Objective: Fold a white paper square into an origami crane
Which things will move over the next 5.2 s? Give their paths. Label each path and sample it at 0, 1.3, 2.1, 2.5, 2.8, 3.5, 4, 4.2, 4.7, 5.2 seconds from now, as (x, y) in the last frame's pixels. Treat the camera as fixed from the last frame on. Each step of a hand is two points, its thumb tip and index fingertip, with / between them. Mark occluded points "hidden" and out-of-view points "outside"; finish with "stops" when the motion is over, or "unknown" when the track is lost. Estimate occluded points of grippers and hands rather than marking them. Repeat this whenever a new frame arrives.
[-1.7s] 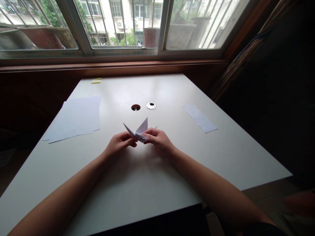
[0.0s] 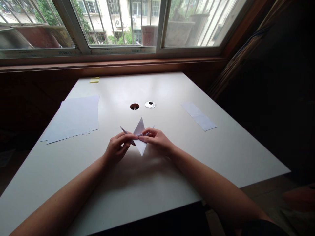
white paper origami crane: (140, 137) (140, 136) (136, 132) stops
left hand: (131, 141)/(138, 139) (137, 143)/(138, 134) (134, 140)/(123, 121) (134, 139)/(125, 121) (133, 137)/(125, 120) (136, 143)/(132, 130) (135, 141)/(133, 132) (134, 140)/(132, 132) stops
right hand: (142, 139)/(141, 137) (144, 133)/(146, 121) (146, 131)/(147, 128) (145, 133)/(150, 123) (142, 137)/(143, 132) (140, 138)/(138, 129) (140, 139)/(138, 128) (142, 136)/(139, 129) (141, 137)/(139, 129) (142, 134)/(144, 132)

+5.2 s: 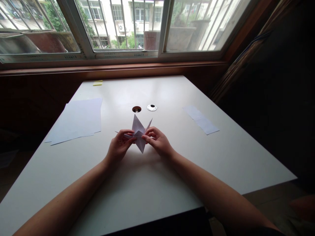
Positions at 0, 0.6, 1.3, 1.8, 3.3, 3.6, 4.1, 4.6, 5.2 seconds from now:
white paper origami crane: (139, 134) (139, 133) (139, 134) (138, 136) (139, 138) (139, 141) (140, 138) stops
left hand: (136, 140)/(133, 133) (135, 140)/(133, 134) (137, 143)/(137, 129) (137, 143)/(138, 134) (138, 145)/(131, 128) (137, 142)/(132, 128) (137, 141)/(139, 139) (136, 141)/(140, 139) (135, 142)/(137, 140)
right hand: (144, 137)/(146, 136) (145, 137)/(147, 135) (143, 140)/(147, 131) (142, 145)/(142, 140) (145, 138)/(146, 140) (142, 143)/(140, 142) (143, 139)/(141, 141) (143, 142)/(143, 141) (143, 141)/(143, 132)

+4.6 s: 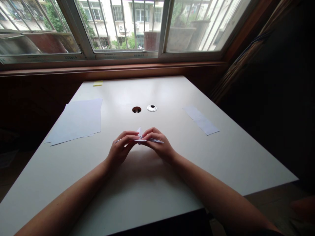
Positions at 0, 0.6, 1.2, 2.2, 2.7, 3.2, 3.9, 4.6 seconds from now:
left hand: (136, 142)/(140, 140) (135, 142)/(137, 140) (133, 141)/(134, 140) (135, 146)/(138, 145) (134, 142)/(136, 140) (133, 141)/(133, 140) (134, 141)/(134, 139) (134, 138)/(131, 133)
right hand: (143, 143)/(142, 142) (143, 142)/(143, 133) (144, 145)/(142, 139) (148, 133)/(150, 140) (144, 141)/(140, 137) (144, 139)/(145, 141) (143, 141)/(144, 140) (142, 140)/(143, 138)

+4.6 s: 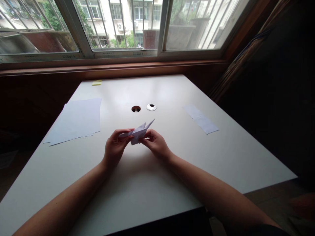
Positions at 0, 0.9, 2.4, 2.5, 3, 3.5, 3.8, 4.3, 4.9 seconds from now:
white paper origami crane: (138, 134) (142, 135) (140, 145) (140, 145) (137, 139) (138, 142) (138, 142) (139, 139) (139, 140)
left hand: (133, 137)/(130, 132) (134, 142)/(131, 130) (139, 149)/(142, 144) (139, 149)/(142, 144) (132, 141)/(132, 138) (132, 145)/(133, 140) (133, 143)/(134, 141) (134, 144)/(135, 141) (134, 145)/(136, 143)
right hand: (141, 140)/(142, 138) (147, 132)/(152, 126) (143, 140)/(143, 129) (142, 140)/(142, 129) (142, 142)/(139, 134) (142, 142)/(141, 141) (143, 141)/(142, 141) (142, 145)/(140, 142) (143, 145)/(141, 144)

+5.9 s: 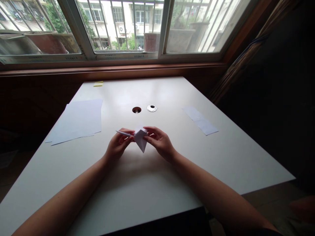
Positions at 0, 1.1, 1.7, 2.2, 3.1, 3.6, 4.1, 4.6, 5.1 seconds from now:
left hand: (132, 139)/(134, 133) (133, 141)/(133, 135) (135, 141)/(135, 136) (138, 146)/(140, 136) (137, 141)/(138, 140) (133, 140)/(133, 137) stops
right hand: (145, 138)/(144, 129) (145, 138)/(143, 129) (144, 140)/(147, 129) (142, 143)/(143, 139) (141, 143)/(141, 139) (145, 138)/(144, 136) (144, 139)/(142, 136) (145, 137)/(145, 137) (145, 136)/(144, 134)

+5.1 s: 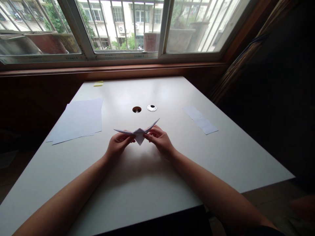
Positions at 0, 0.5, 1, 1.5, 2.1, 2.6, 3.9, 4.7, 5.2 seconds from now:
left hand: (134, 137)/(134, 136) (136, 138)/(137, 135) (128, 133)/(127, 129) (128, 133)/(127, 128) (123, 131)/(126, 128) (126, 132)/(128, 129) (132, 136)/(133, 132) (130, 135)/(129, 138) (130, 134)/(128, 138)

